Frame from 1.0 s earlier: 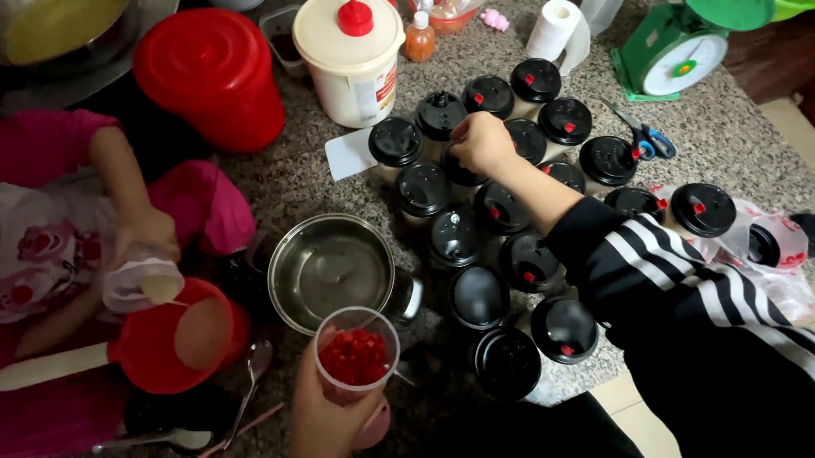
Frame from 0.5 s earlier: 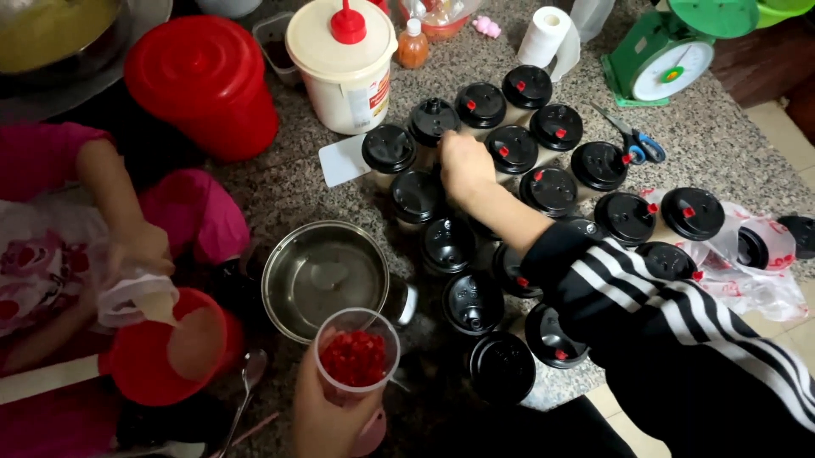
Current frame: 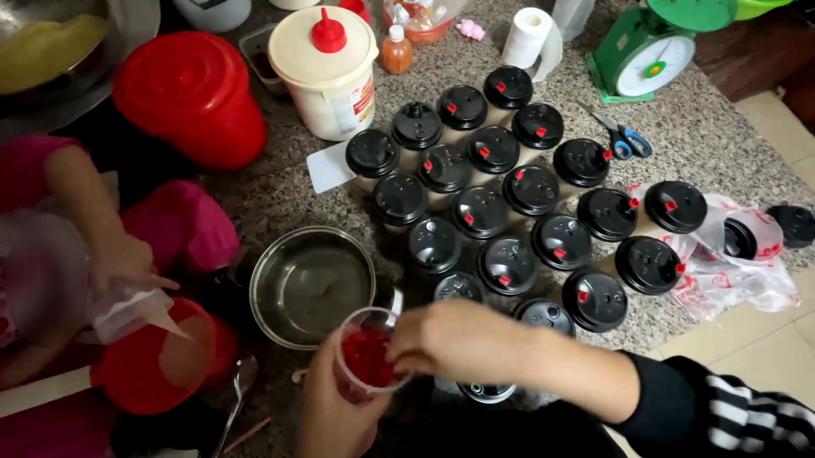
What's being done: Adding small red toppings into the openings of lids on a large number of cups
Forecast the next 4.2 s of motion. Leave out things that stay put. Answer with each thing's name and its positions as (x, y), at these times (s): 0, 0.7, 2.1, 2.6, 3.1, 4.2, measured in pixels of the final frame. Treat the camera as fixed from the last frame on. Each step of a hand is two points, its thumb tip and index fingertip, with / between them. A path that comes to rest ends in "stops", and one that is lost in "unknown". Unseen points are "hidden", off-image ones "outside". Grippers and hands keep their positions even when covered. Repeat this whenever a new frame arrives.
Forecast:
clear plastic cup of red stoppers: (369, 358) (394, 368) hidden hidden (375, 338) (406, 381)
small red lid stopper: hidden hidden (420, 106) hidden hidden (401, 123)
left hand: (395, 386)/(353, 326) (419, 395)/(383, 332) unknown
right hand: (396, 360)/(392, 356) (419, 366)/(418, 364) (420, 104)/(414, 90) (414, 107)/(415, 97) (416, 115)/(414, 100) (445, 368)/(430, 374)

